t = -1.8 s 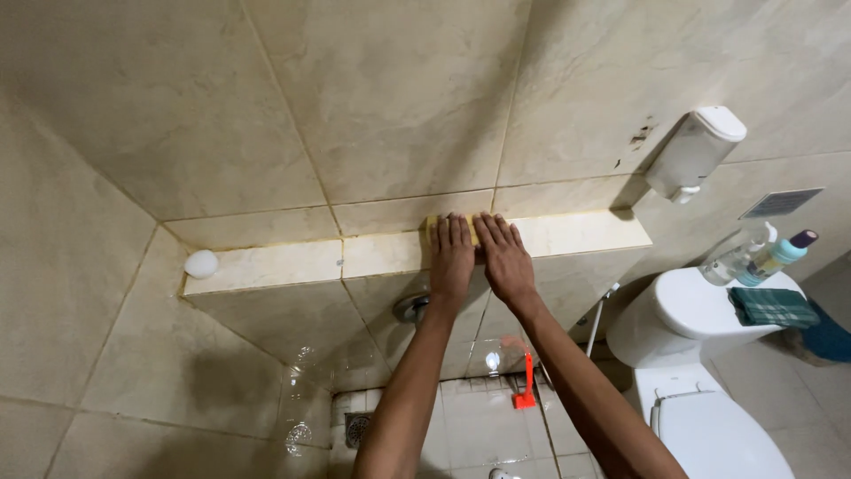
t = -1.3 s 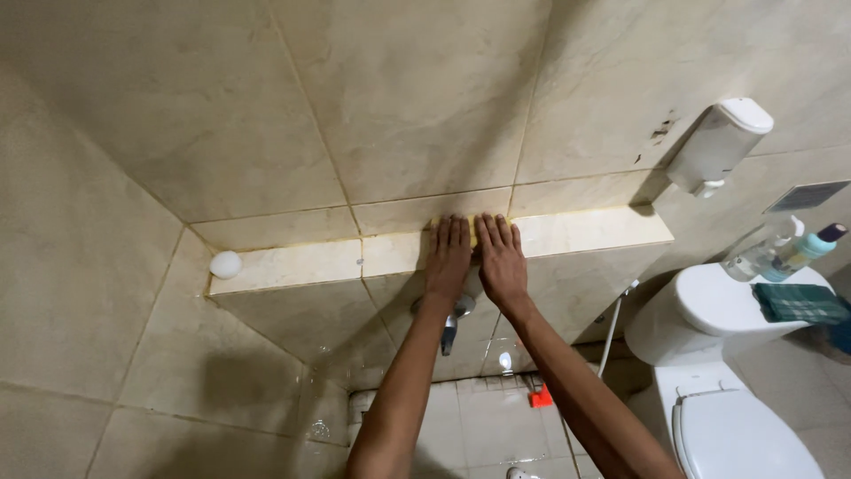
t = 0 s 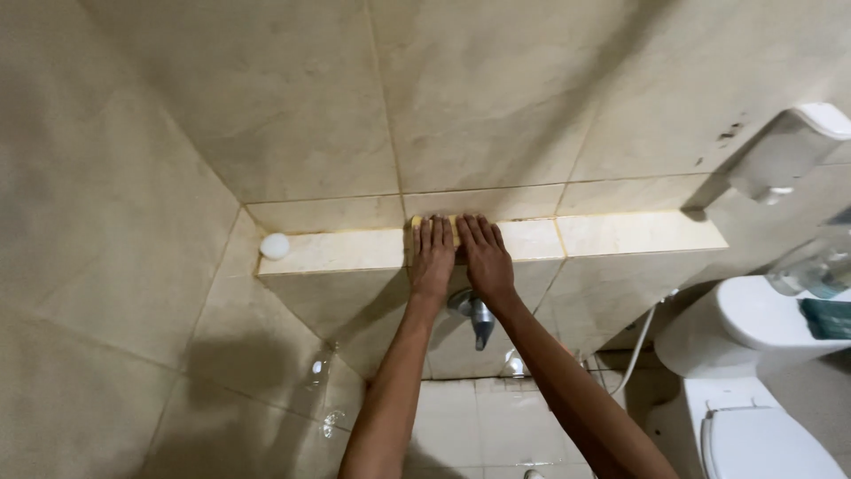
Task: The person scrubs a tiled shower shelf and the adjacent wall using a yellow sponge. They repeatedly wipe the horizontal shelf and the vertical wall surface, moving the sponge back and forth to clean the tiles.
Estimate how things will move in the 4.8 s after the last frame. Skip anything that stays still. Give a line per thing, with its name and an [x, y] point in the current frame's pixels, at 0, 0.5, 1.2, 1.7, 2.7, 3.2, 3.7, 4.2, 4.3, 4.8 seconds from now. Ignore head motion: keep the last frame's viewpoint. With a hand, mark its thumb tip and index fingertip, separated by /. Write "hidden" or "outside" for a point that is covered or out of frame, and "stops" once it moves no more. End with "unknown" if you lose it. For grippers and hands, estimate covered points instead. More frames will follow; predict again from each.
yellow sponge: [453, 230] [536, 227] [537, 228] [459, 225] [490, 222] [550, 220] [517, 219] [431, 219] [427, 219] [451, 217]
left hand: [443, 250]/[445, 218] [528, 244]/[528, 213] [528, 245]/[527, 214] [452, 243]/[449, 213] [478, 241]/[480, 209] [541, 232]/[538, 206] [506, 237]/[506, 208] [422, 237]/[421, 208] [419, 237]/[419, 208] [444, 236]/[441, 204]
right hand: [468, 246]/[462, 216] [557, 247]/[547, 214] [548, 245]/[548, 213] [464, 243]/[467, 211] [514, 245]/[498, 209] [573, 239]/[561, 205] [540, 242]/[527, 203] [454, 239]/[438, 202] [447, 236]/[431, 202] [466, 233]/[456, 201]

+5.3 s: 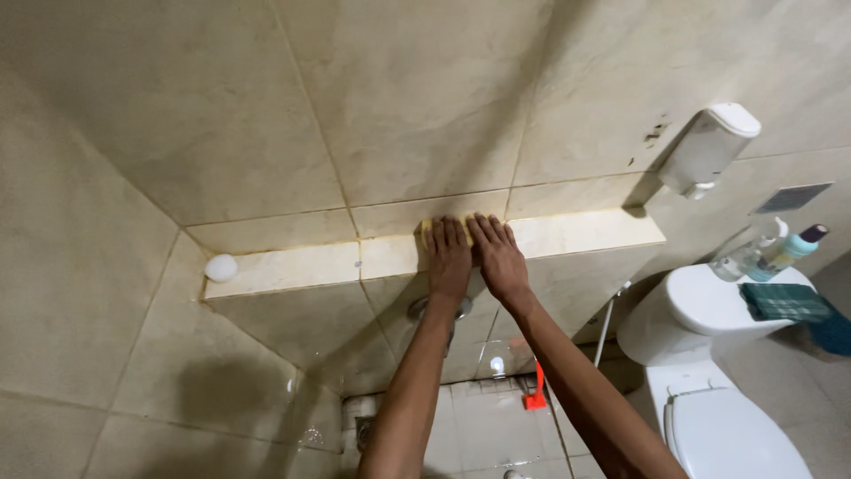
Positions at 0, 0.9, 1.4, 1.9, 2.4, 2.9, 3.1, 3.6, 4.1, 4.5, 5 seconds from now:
yellow sponge: [464, 232] [487, 241] [395, 252] [355, 255] [441, 248] [517, 241] [523, 239] [470, 238] [382, 243] [373, 247] [458, 235]
left hand: [462, 248]/[456, 218] [478, 259]/[478, 229] [389, 272]/[388, 240] [353, 278]/[348, 245] [435, 267]/[431, 235] [509, 255]/[507, 227] [514, 253]/[513, 224] [460, 256]/[461, 225] [372, 263]/[372, 231] [375, 263]/[366, 233] [453, 253]/[450, 222]
right hand: [486, 248]/[472, 217] [504, 259]/[495, 227] [407, 268]/[400, 237] [376, 274]/[358, 242] [461, 268]/[446, 235] [536, 260]/[527, 227] [543, 255]/[533, 225] [488, 256]/[477, 222] [401, 263]/[386, 227] [380, 263]/[375, 232] [480, 251]/[466, 221]

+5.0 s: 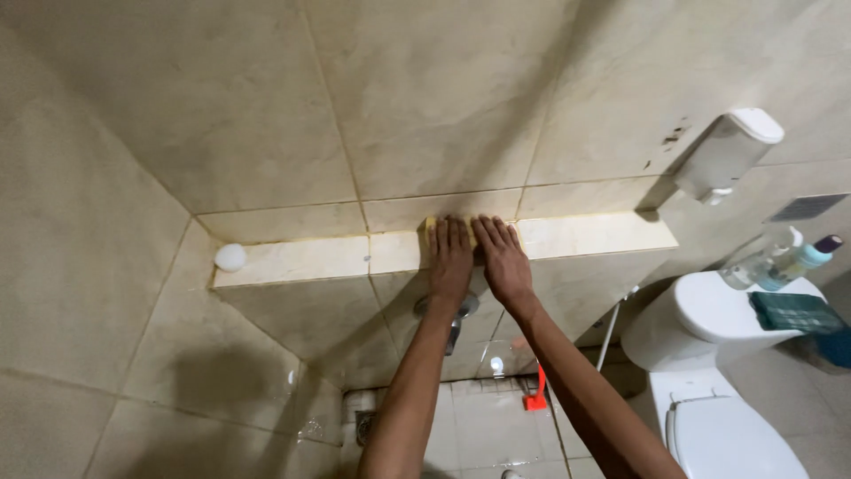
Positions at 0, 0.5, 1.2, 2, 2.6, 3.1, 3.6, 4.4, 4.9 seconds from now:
yellow sponge: [468, 232] [498, 229] [397, 237] [278, 249] [332, 233] [365, 234] [294, 246] [261, 245] [337, 237]
left hand: [463, 250]/[461, 219] [491, 244]/[489, 216] [387, 256]/[387, 226] [279, 267]/[270, 236] [333, 250]/[323, 221] [364, 249]/[357, 221] [292, 263]/[286, 234] [260, 261]/[251, 233] [338, 252]/[329, 225]
right hand: [490, 248]/[476, 218] [514, 245]/[506, 215] [411, 254]/[403, 224] [283, 263]/[279, 232] [343, 249]/[334, 220] [380, 250]/[370, 219] [311, 263]/[295, 231] [282, 260]/[261, 231] [352, 258]/[341, 227]

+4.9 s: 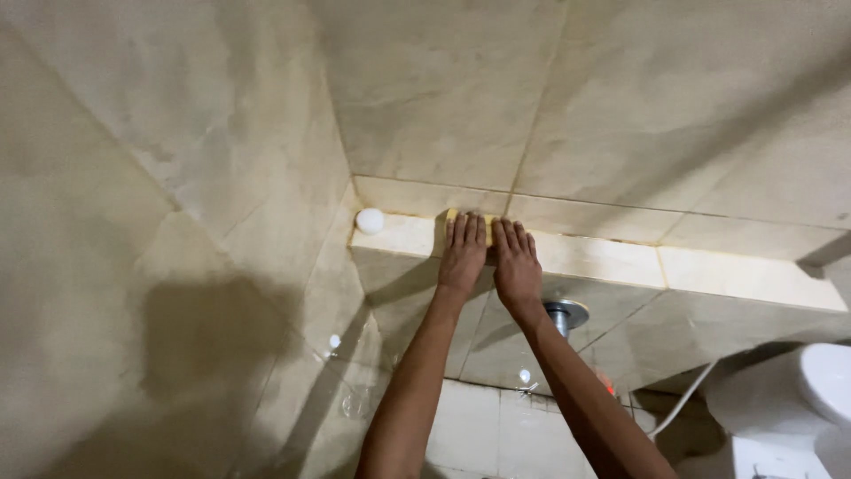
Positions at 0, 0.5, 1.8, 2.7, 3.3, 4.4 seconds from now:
yellow sponge: [487, 229] [520, 236] [406, 224] [467, 230] [490, 232] [370, 237]
left hand: [479, 242]/[479, 214] [507, 252]/[512, 224] [395, 243]/[397, 213] [455, 249]/[458, 216] [475, 249]/[480, 218] [359, 261]/[359, 228]
right hand: [502, 253]/[498, 221] [532, 259]/[534, 225] [411, 242]/[413, 210] [491, 259]/[479, 223] [499, 253]/[501, 221] [376, 254]/[377, 226]

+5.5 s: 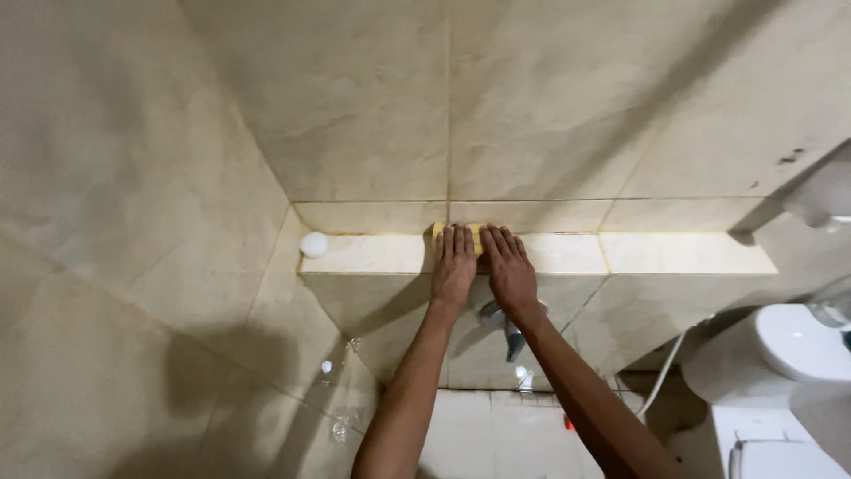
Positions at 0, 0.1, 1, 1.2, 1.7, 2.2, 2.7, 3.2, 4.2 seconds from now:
yellow sponge: [476, 239] [494, 238] [429, 243] [426, 244] [442, 241] [526, 242] [639, 236] [640, 241] [735, 247]
left hand: [463, 259]/[465, 226] [482, 253]/[482, 224] [415, 262]/[416, 233] [414, 262]/[415, 232] [429, 259]/[433, 227] [513, 257]/[517, 227] [619, 252]/[625, 219] [617, 259]/[619, 229] [707, 265]/[715, 231]
right hand: [497, 257]/[486, 227] [517, 257]/[505, 226] [438, 258]/[435, 227] [434, 258]/[432, 226] [458, 253]/[453, 225] [546, 255]/[535, 223] [666, 254]/[657, 219] [651, 260]/[663, 224] [766, 264]/[762, 229]

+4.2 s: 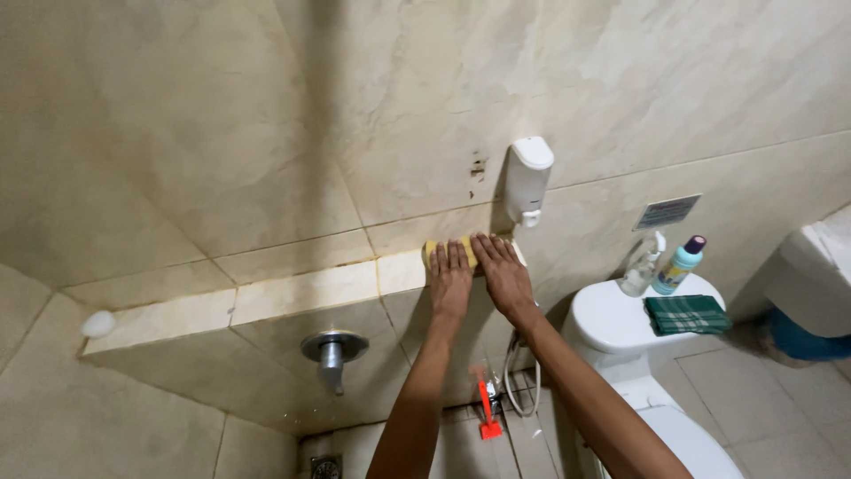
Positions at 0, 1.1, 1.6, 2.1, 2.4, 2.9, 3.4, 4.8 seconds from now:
yellow sponge: [468, 253] [455, 238] [436, 206] [436, 210] [434, 214] [387, 217] [363, 219] [469, 256]
left hand: [460, 271]/[457, 241] [451, 260]/[459, 227] [429, 233]/[437, 199] [431, 240]/[436, 201] [425, 248]/[433, 209] [379, 250]/[384, 212] [361, 252]/[358, 214] [462, 271]/[462, 241]
right hand: [486, 264]/[474, 235] [473, 266]/[472, 226] [462, 232]/[449, 196] [455, 230]/[456, 194] [434, 234]/[454, 202] [393, 240]/[404, 206] [374, 239]/[375, 209] [480, 264]/[473, 236]

